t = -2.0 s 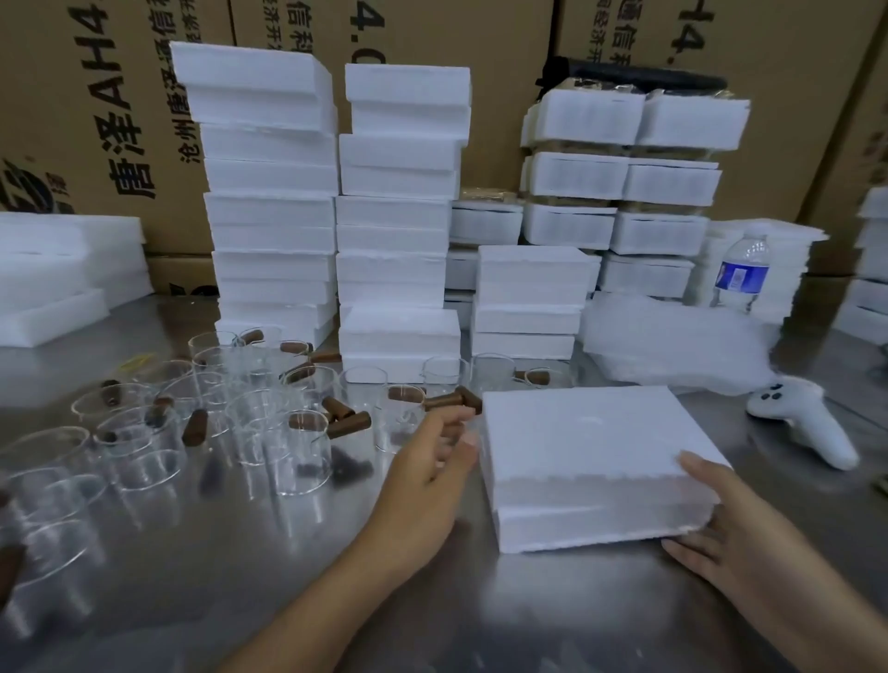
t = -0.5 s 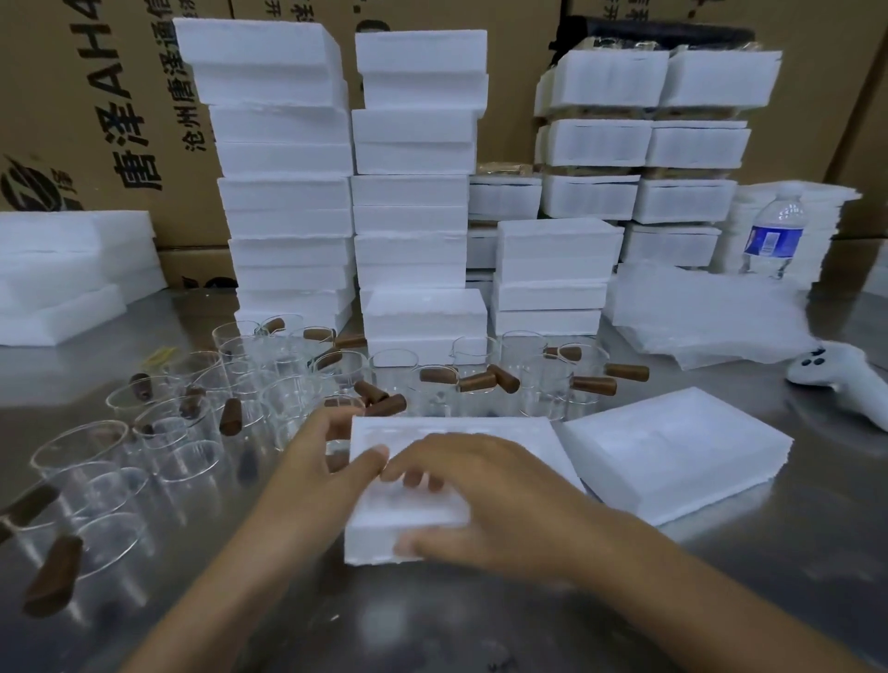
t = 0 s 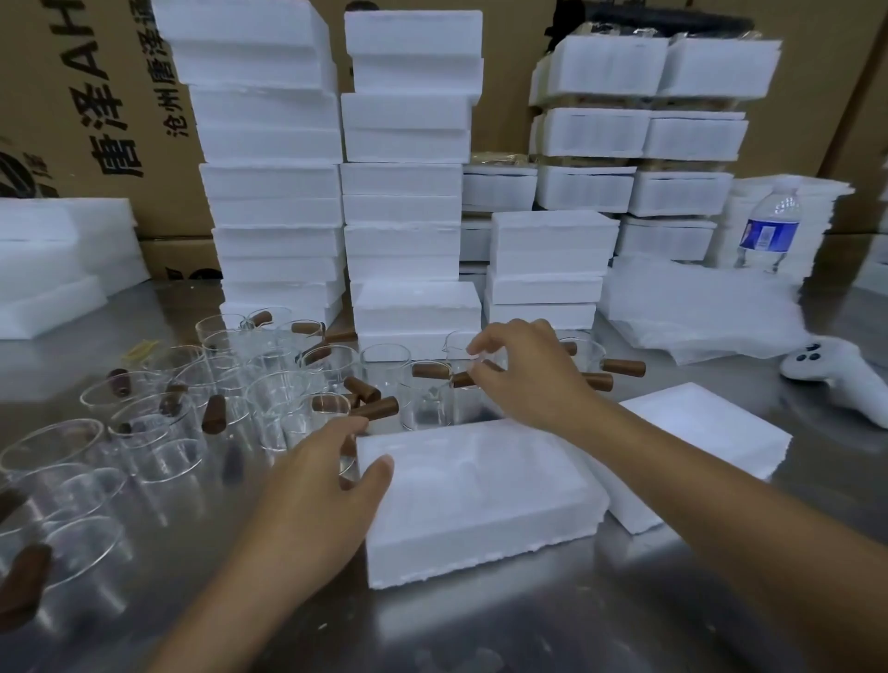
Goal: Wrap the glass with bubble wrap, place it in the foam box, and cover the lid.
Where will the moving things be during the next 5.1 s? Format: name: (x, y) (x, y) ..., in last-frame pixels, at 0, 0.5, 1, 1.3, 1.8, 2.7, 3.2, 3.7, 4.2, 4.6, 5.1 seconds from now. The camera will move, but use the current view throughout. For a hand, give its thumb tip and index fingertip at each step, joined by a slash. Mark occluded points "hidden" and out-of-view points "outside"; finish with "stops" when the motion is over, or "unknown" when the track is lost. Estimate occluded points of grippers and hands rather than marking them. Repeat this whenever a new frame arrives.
white foam box lid: (479, 497) (489, 496) (503, 474) stops
glass cup with wooden handle: (502, 384) (514, 382) (590, 287) (682, 281) (561, 271) (541, 246) (499, 252) (613, 316) (630, 286) (646, 292) (672, 286)
clear bubble wrap bag: hidden hidden hidden hidden hidden (640, 189) (510, 368) (546, 401) (546, 401) (495, 392) (515, 390)
left hand: (388, 447)/(380, 411) (500, 595)/(498, 528) (525, 337)/(446, 288) (560, 307)/(549, 308) (437, 305)/(457, 306) (419, 272)/(441, 283) (375, 266)/(415, 264) (551, 346)/(537, 316) (571, 364)/(553, 366) (556, 392)/(530, 407) (572, 406)/(543, 431)
right hand: (469, 356)/(461, 346) (465, 381)/(468, 369) (559, 317)/(557, 314) (607, 330)/(594, 324) (684, 327)/(683, 308) (629, 191)/(623, 200) (542, 404)/(526, 373) (575, 366)/(549, 349) (636, 328)/(619, 322) (632, 330)/(615, 323) (643, 325)/(625, 323)

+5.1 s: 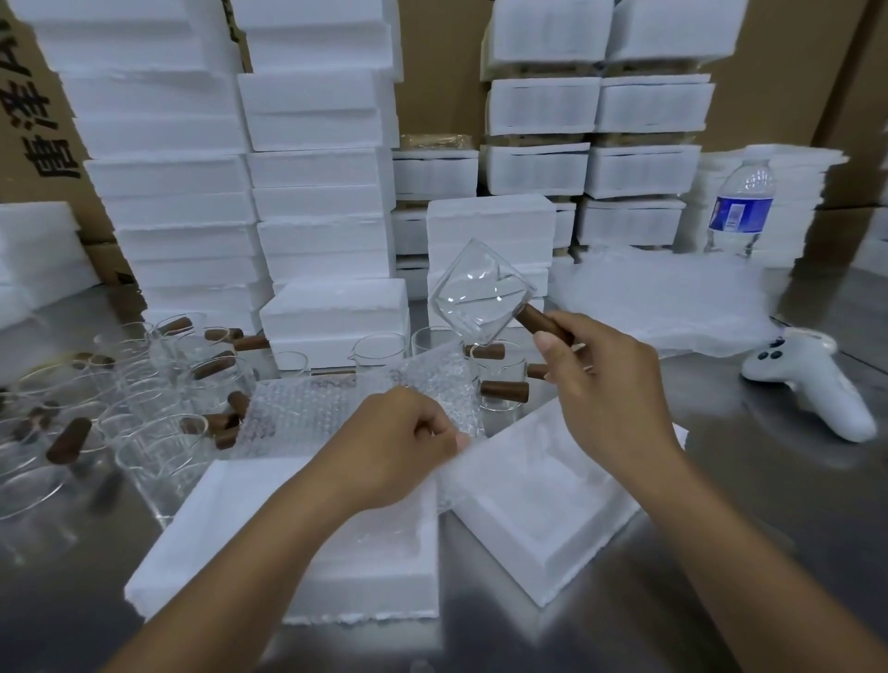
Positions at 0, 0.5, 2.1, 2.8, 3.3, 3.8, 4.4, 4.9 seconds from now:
glass cup with wooden handle: (481, 291) (486, 291) hidden hidden (438, 332) (381, 326) (328, 335) (349, 352)
clear bubble wrap bag: (361, 416) (357, 418) hidden (419, 341) (496, 386) (435, 349) (380, 318) (392, 321)
left hand: (466, 425)/(434, 454) (486, 450)/(470, 462) unknown

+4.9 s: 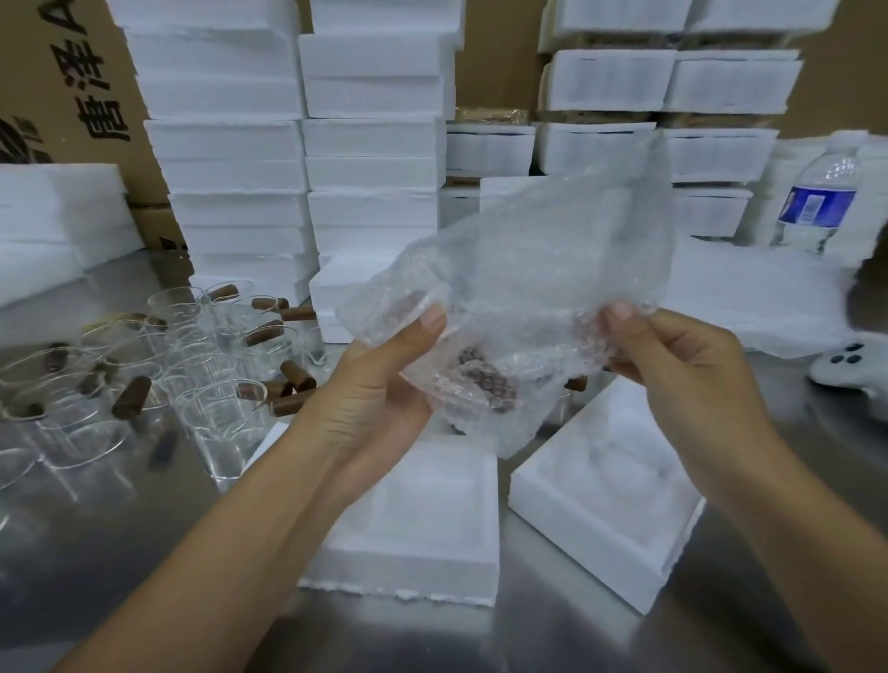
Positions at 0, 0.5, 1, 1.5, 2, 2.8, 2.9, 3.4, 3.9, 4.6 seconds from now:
white foam box base: (613, 493) (613, 493) (613, 493) (613, 493) (613, 493) (613, 493) (613, 493) (613, 493) (613, 493) (671, 492)
glass cup with wooden handle: (430, 326) (482, 359) (459, 327) (464, 365) (484, 393) (490, 392) (497, 396) (471, 400) (464, 378) (642, 350)
clear bubble wrap bag: (527, 291) (570, 293) (517, 228) (518, 298) (488, 347) (493, 373) (500, 381) (481, 395) (485, 359) (647, 335)
left hand: (453, 317)/(466, 275) (496, 357)/(499, 319) (455, 305)/(456, 301) (506, 386)/(500, 341) (547, 434)/(510, 330) (567, 435)/(503, 297) (568, 446)/(526, 303) (531, 419)/(494, 370) (526, 394)/(467, 368) (713, 653)/(735, 528)
right hand: (614, 303)/(574, 325) (665, 273)/(596, 274) (564, 356)/(539, 333) (581, 323)/(556, 343) (545, 377)/(495, 378) (527, 365)/(514, 402) (512, 377)/(521, 407) (520, 387)/(495, 379) (565, 330)/(546, 317) (708, 314)/(680, 306)

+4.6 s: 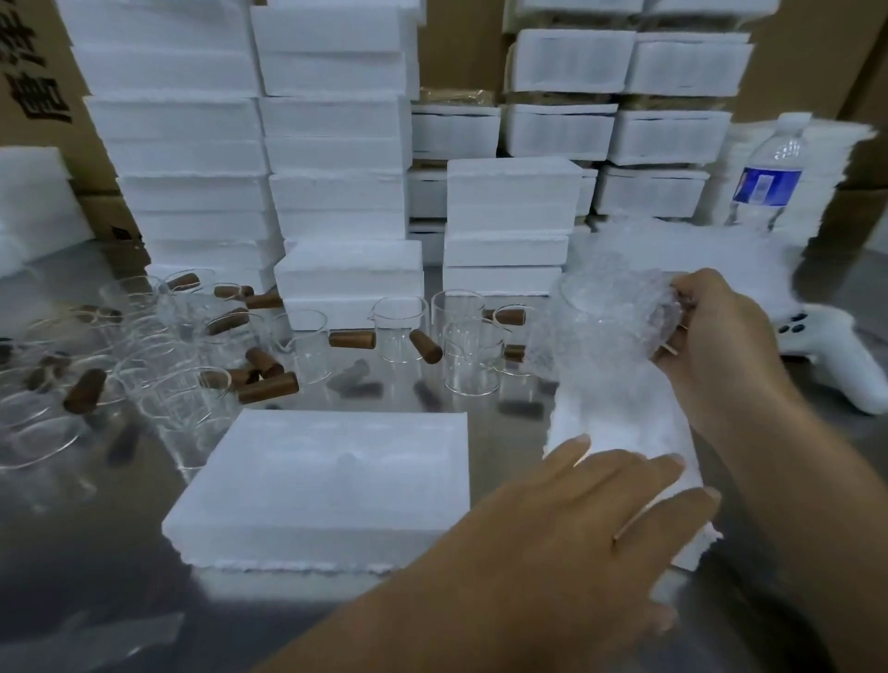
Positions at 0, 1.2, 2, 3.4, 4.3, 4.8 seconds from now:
white foam box lid: (326, 488) (326, 488) (326, 488) (447, 315) (460, 380) (458, 396)
white foam box base: (631, 455) (570, 454) (560, 443) (413, 472) stops
glass cup with wooden handle: (604, 322) (509, 394) (505, 405) (505, 405) hidden hidden
clear bubble wrap bag: (608, 308) (519, 390) (516, 401) (516, 401) hidden hidden
left hand: (668, 598)/(688, 483) (530, 464)/(466, 384) (486, 498)/(447, 430) (277, 297)/(315, 282) (313, 346)/(314, 319) (321, 349)/(328, 306)
right hand: (665, 287)/(639, 279) (570, 346)/(559, 364) (628, 340)/(629, 350) (580, 274)/(535, 297) (553, 312)/(511, 353) (520, 332)/(487, 377)

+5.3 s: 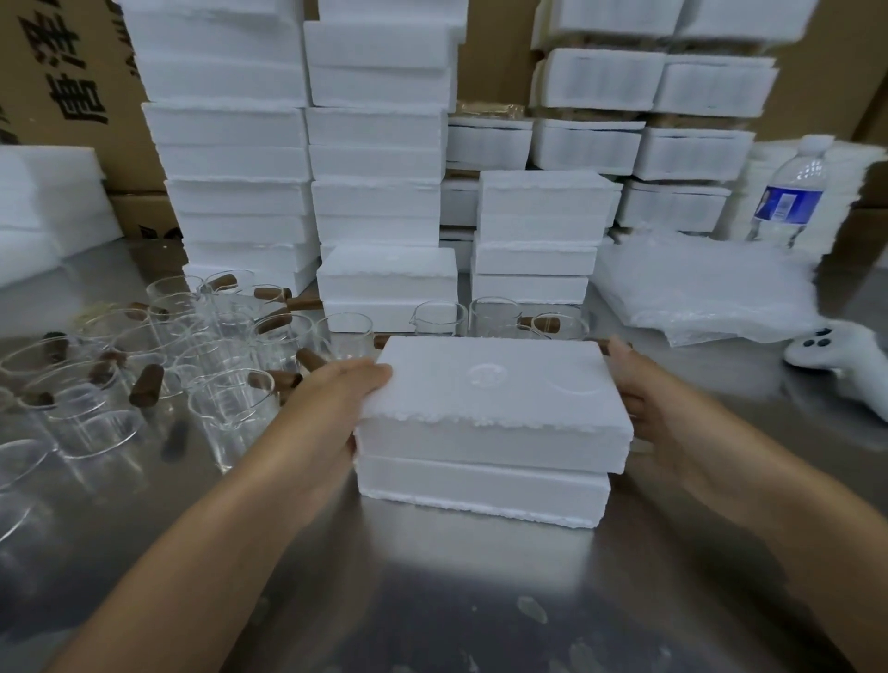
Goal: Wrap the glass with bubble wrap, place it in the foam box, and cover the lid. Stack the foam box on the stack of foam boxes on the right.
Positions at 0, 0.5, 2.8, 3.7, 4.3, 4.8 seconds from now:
white foam box lid: (493, 400) (522, 381) (560, 121) stops
white foam box base: (483, 483) (513, 458) (553, 163) stops
left hand: (389, 367)/(401, 361) (394, 344)/(432, 345) unknown
right hand: (602, 350)/(556, 377) (644, 409)/(599, 391) unknown

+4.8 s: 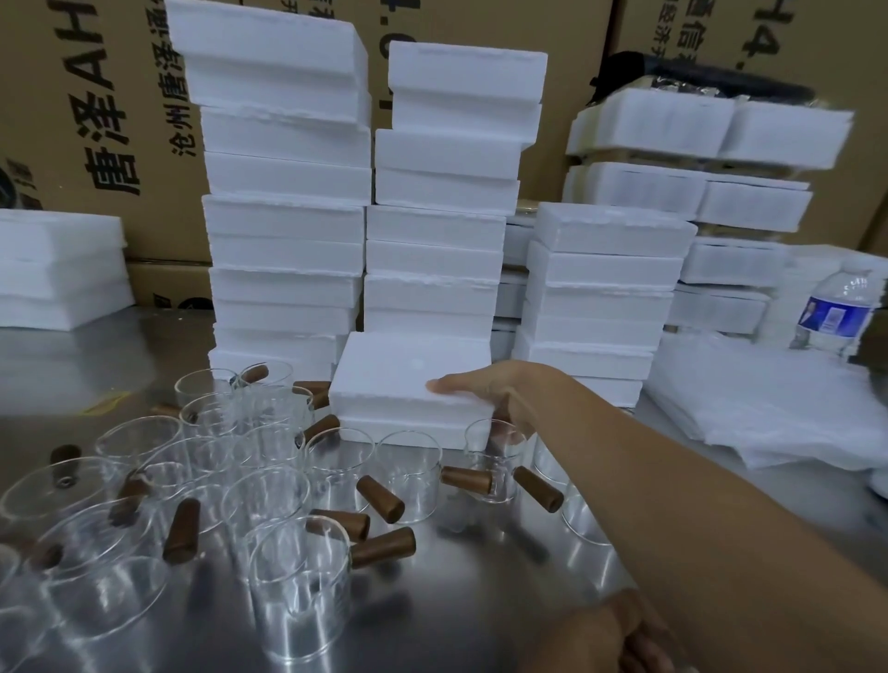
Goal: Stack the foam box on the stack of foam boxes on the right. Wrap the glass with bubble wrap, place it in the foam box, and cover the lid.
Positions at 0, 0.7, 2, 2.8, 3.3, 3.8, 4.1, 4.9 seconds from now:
white foam box lid: hidden hidden (846, 594) (847, 553) (588, 650) (578, 671) stops
white foam box base: hidden hidden outside outside outside outside outside (886, 660)
glass cup with wooden handle: (588, 508) (588, 508) (588, 508) (588, 508) (588, 508) (588, 508) (597, 497) (665, 411)

